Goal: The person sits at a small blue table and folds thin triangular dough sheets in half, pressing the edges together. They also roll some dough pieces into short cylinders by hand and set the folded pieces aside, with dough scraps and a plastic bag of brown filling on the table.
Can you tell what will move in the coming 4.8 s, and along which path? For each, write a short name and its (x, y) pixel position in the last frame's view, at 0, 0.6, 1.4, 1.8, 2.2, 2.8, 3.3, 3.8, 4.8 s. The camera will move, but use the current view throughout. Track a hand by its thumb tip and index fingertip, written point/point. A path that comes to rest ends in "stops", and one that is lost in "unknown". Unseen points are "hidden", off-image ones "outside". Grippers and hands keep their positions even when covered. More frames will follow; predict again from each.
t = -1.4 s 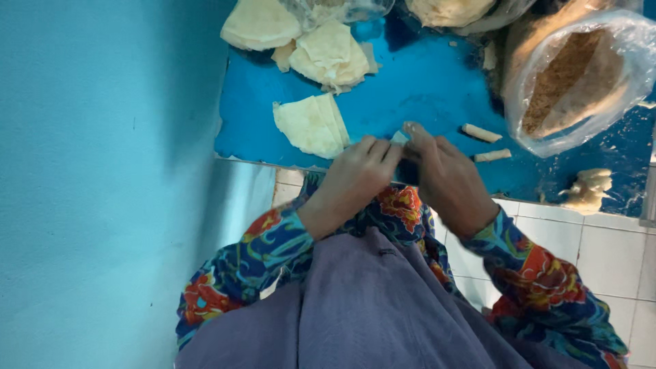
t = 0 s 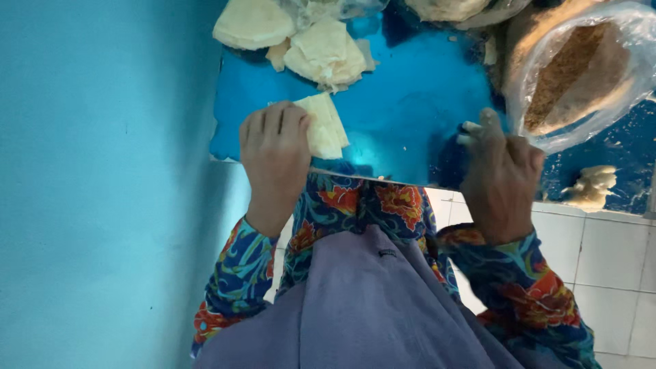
small rolled dough cylinder: (472, 139) (483, 148) stops
thin triangular dough sheet: (316, 125) (365, 140) (395, 142) (402, 136) (401, 137) (399, 138) (404, 140) (407, 145) (401, 152)
thin torn dough piece: hidden hidden hidden hidden hidden hidden (459, 95) (462, 107) (411, 162)
left hand: (309, 120)/(300, 115) (354, 128)/(347, 115) (371, 155)/(374, 143) (366, 164)/(378, 149) (381, 167)/(397, 144) (387, 166)/(395, 150) (385, 170)/(392, 157) (386, 170)/(406, 152) (365, 178)/(382, 165)
right hand: (472, 145)/(485, 112) (371, 134)/(395, 73) (407, 161)/(412, 119) (415, 144)/(427, 107) (418, 141)/(428, 107) (415, 145)/(425, 111) (499, 79)/(538, 50) (487, 95)/(520, 64) (619, 256)/(598, 223)

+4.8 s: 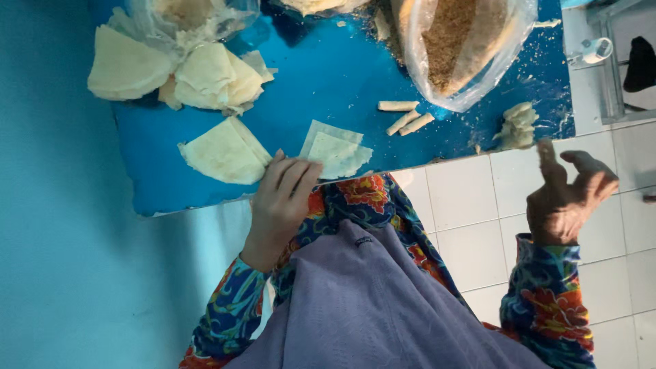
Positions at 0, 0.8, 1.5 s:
right hand: (568, 177)/(540, 153) (405, 144)/(375, 144) (351, 125)/(316, 107)

